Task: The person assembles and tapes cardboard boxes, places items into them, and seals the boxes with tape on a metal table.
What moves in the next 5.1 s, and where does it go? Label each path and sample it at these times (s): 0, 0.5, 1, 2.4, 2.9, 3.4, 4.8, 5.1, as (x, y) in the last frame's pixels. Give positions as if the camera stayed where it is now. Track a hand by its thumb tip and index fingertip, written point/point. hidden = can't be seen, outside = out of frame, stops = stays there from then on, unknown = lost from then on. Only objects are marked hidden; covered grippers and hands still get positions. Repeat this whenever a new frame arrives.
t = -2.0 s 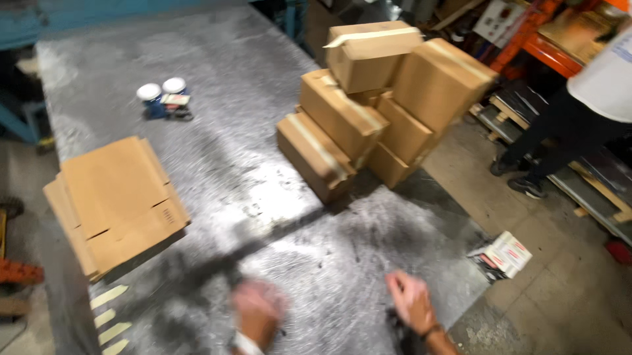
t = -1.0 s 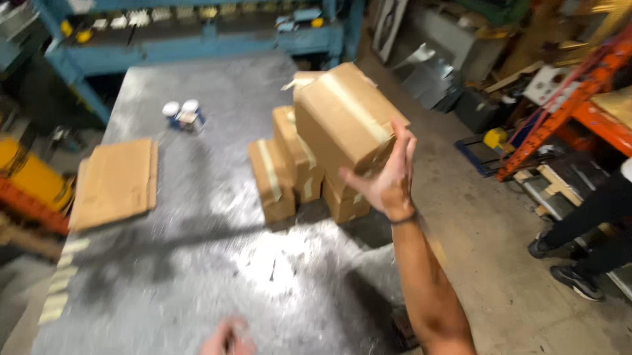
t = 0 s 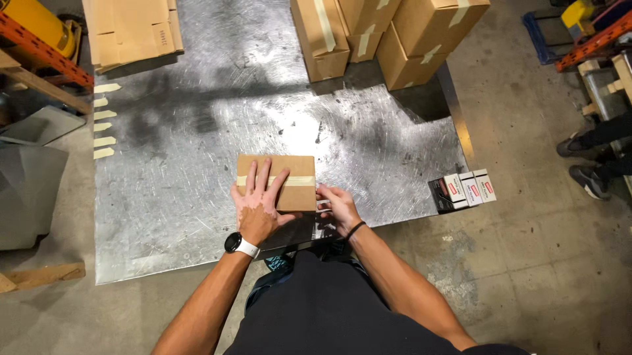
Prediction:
masking tape strip: (281, 181) (284, 186) (295, 183) (233, 196) (137, 228) (100, 174) (110, 161) (110, 161)
left hand: (293, 220)/(289, 171) (317, 206)/(287, 177) (319, 204)/(287, 175) (246, 193)/(242, 202) (150, 227)/(130, 219) (94, 170)/(98, 174) (174, 167)/(148, 139) (257, 179)/(247, 140)
right hand: (322, 184)/(317, 190) (316, 182)/(316, 189) (327, 172)/(328, 175) (241, 200)/(252, 180) (154, 219)/(155, 219) (117, 171)/(129, 171) (202, 200)/(218, 217) (318, 172)/(321, 174)

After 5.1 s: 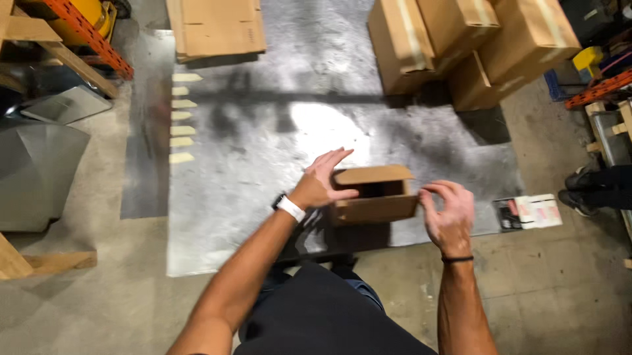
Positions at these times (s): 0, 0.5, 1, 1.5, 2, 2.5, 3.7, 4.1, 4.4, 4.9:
brown cardboard box: (373, 195) (370, 197) (374, 199) (367, 195) (372, 194) (371, 191) (356, 192) (359, 193) (369, 178) (359, 183)
small black and white product box: hidden (352, 199) (352, 199) (352, 199) (343, 193) (369, 184) (498, 208) stops
left hand: (355, 192)/(345, 153) (348, 159)/(323, 146) (330, 191)/(308, 162) (334, 160)/(330, 171) (332, 160)/(335, 174) (336, 159)/(330, 171) (334, 153)/(322, 177) (294, 158)/(300, 180) (342, 183)/(327, 167) (325, 199)/(313, 191)
right hand: (418, 191)/(421, 193) (388, 238)/(397, 227) (397, 235)/(418, 192) (379, 239)/(381, 200) (330, 210)/(352, 196) (362, 190)/(367, 176) (490, 219)/(512, 214) (438, 163)/(419, 180) (427, 165)/(409, 169) (396, 191)/(393, 180)

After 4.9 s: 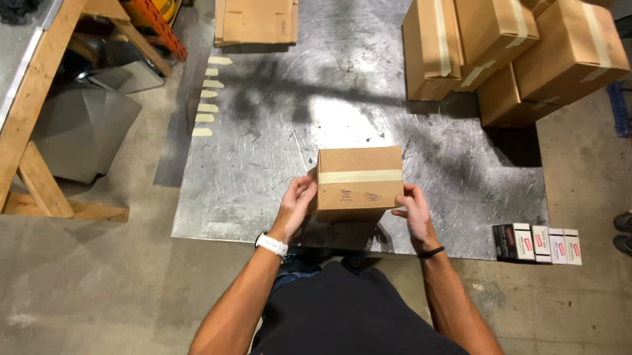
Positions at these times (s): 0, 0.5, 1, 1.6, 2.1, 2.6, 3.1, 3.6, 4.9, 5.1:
brown cardboard box: (359, 181) (358, 181) (356, 182) (348, 198) (347, 198) (352, 198) (354, 186) stops
masking tape strip: (359, 177) (359, 175) (378, 172) (346, 180) (292, 161) (237, 169) (232, 203) (161, 166) (196, 149) (195, 148)
left hand: (320, 191)/(312, 181) (325, 181)/(324, 157) (380, 194)/(376, 163) (364, 181)/(345, 163) (285, 150)/(279, 155) (256, 170)/(262, 172) (246, 207)/(223, 210) (157, 162)/(159, 163) (210, 176)/(197, 173) (207, 179)/(199, 182)
right hand: (396, 197)/(397, 185) (399, 177)/(396, 177) (400, 177)/(397, 179) (363, 169)/(360, 170) (347, 189)/(348, 176) (340, 191)/(345, 175) (237, 196)/(242, 198) (180, 171)/(185, 170) (213, 151)/(231, 153) (213, 150)/(232, 154)

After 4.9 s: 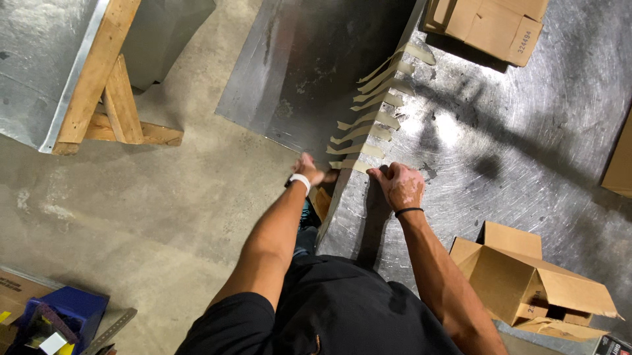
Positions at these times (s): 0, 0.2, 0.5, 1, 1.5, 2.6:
brown cardboard box: (528, 286) (528, 286) (528, 286) (528, 286) (539, 290) (576, 294)
masking tape strip: (354, 165) (353, 164) (363, 170) (377, 173) stops
left hand: (335, 178)/(314, 163) (322, 172)/(309, 169) (353, 164)/(326, 165) (460, 246)/(457, 209) (542, 240)/(518, 232) outside/(582, 320)
right hand: (368, 171)/(388, 181) (370, 171)/(389, 183) (381, 180)/(399, 194) (519, 304)/(510, 315) (547, 339)/(559, 338) (559, 291)/(568, 269)

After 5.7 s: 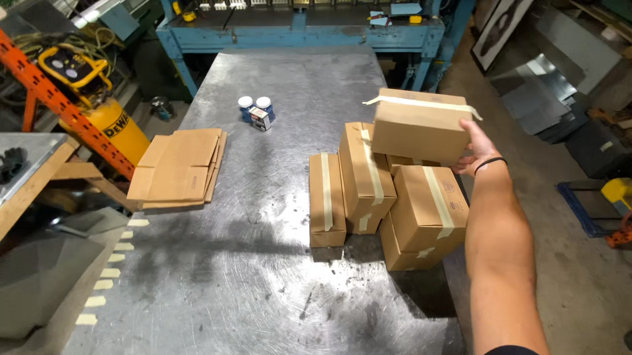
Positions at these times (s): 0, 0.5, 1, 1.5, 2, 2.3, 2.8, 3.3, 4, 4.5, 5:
cardboard box with round stamp: (420, 126) (404, 99) (240, 344) outside outside outside outside outside stops
masking tape strip: (423, 104) (409, 83) (253, 323) outside outside (255, 335) (346, 279) outside outside (68, 350) (98, 337)
right hand: (459, 117)/(465, 147) (444, 140)/(435, 135) outside outside outside (267, 310)/(267, 314) (369, 255)/(369, 267) (237, 349)/(242, 342) outside (65, 353)/(77, 347) (94, 333)/(109, 332)

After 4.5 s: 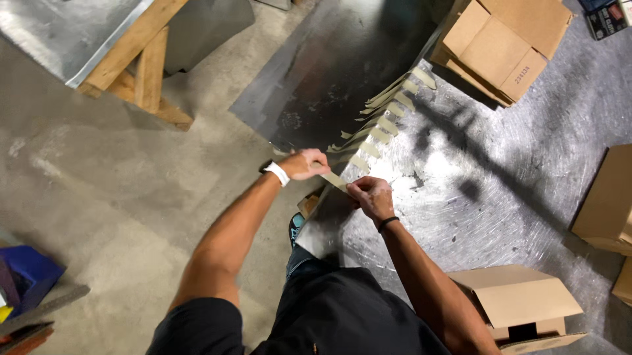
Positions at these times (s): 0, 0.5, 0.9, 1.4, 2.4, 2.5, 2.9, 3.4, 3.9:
cardboard box with round stamp: (513, 308) (513, 308) (513, 308) (513, 308) (506, 301) (504, 295) (520, 314) (509, 310) (511, 311)
masking tape strip: (335, 179) (342, 175) (342, 174) (354, 178) hidden hidden hidden hidden hidden
small black product box with red label: hidden hidden hidden hidden (517, 295) (512, 290) (531, 317) (524, 314) (498, 294)
left hand: (331, 171)/(326, 169) (335, 168)/(332, 172) (334, 171)/(329, 170) (357, 176)/(331, 153) (480, 245)/(462, 230) (473, 238)/(464, 228) (537, 295)/(528, 252) (478, 279)/(496, 255) (478, 285)/(512, 258)
right hand: (343, 187)/(347, 184) (349, 173)/(353, 176) (350, 176)/(361, 181) (384, 216)/(393, 235) outside (499, 351)/(524, 342) (463, 338)/(478, 319) (531, 344)/(574, 329) (487, 303)/(505, 283)

